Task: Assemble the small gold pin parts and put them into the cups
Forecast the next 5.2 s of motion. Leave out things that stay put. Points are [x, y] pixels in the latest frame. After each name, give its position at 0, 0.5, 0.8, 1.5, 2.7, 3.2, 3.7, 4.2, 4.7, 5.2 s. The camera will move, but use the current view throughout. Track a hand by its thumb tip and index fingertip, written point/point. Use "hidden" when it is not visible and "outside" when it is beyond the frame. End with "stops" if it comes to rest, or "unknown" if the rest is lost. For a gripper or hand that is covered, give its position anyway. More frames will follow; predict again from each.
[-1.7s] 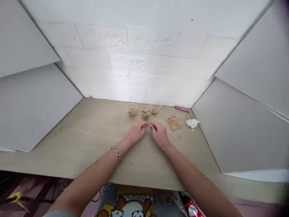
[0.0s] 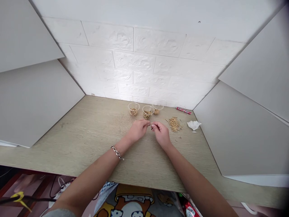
left hand: [149, 124]/[151, 126] [149, 124]/[150, 126] [147, 126]/[147, 131] [148, 127]/[147, 132] [148, 125]/[145, 129] [147, 124]/[144, 129] [146, 127]/[150, 125] [150, 128]/[152, 129] stops
right hand: [154, 125]/[151, 125] [154, 125]/[153, 122] [151, 128]/[149, 127] [150, 129]/[148, 130] [155, 127]/[153, 128] [155, 128]/[152, 130] [154, 127]/[153, 130] [155, 124]/[158, 131] [156, 124]/[158, 130] [158, 121]/[160, 129]

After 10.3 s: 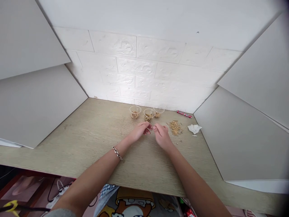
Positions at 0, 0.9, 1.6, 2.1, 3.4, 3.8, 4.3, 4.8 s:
small gold pin tip: hidden hidden hidden [157, 107] [154, 126] stops
left hand: [149, 124]/[152, 129] [153, 126]/[153, 127] [153, 131]/[152, 132] [151, 124]/[150, 126] [155, 127]/[157, 129] stops
right hand: [154, 127]/[153, 131] [153, 129]/[154, 129] [154, 113]/[156, 111] [158, 107]/[157, 109] [156, 126]/[154, 125] [156, 127]/[155, 125] [156, 127]/[155, 126] [154, 128]/[153, 129]

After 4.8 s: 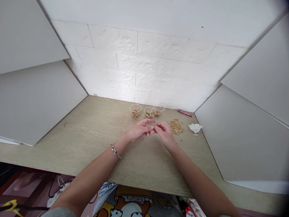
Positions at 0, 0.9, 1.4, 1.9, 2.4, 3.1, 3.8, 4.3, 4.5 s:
left hand: [155, 127]/[156, 123] [154, 125]/[155, 129] [155, 125]/[154, 130] [155, 126]/[154, 128] [154, 126]/[154, 129] [151, 127]/[153, 130] stops

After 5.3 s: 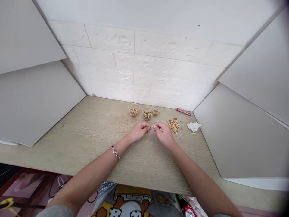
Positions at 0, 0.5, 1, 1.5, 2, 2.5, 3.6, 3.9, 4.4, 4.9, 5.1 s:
left hand: [151, 127]/[150, 132] [151, 128]/[151, 132] [150, 127]/[150, 132] [149, 126]/[149, 130] [150, 125]/[152, 128] [147, 121]/[150, 123] [147, 122]/[150, 125] [147, 123]/[150, 123] [150, 127]/[152, 128] [149, 126]/[151, 125] [149, 127]/[151, 126]

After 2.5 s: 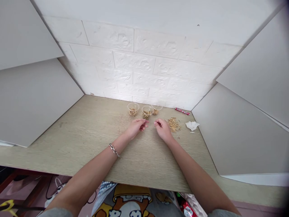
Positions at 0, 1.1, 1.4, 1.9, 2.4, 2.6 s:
left hand: [146, 121]/[149, 123] [147, 121]/[149, 124] [146, 122]/[149, 123] [149, 127]/[152, 127] stops

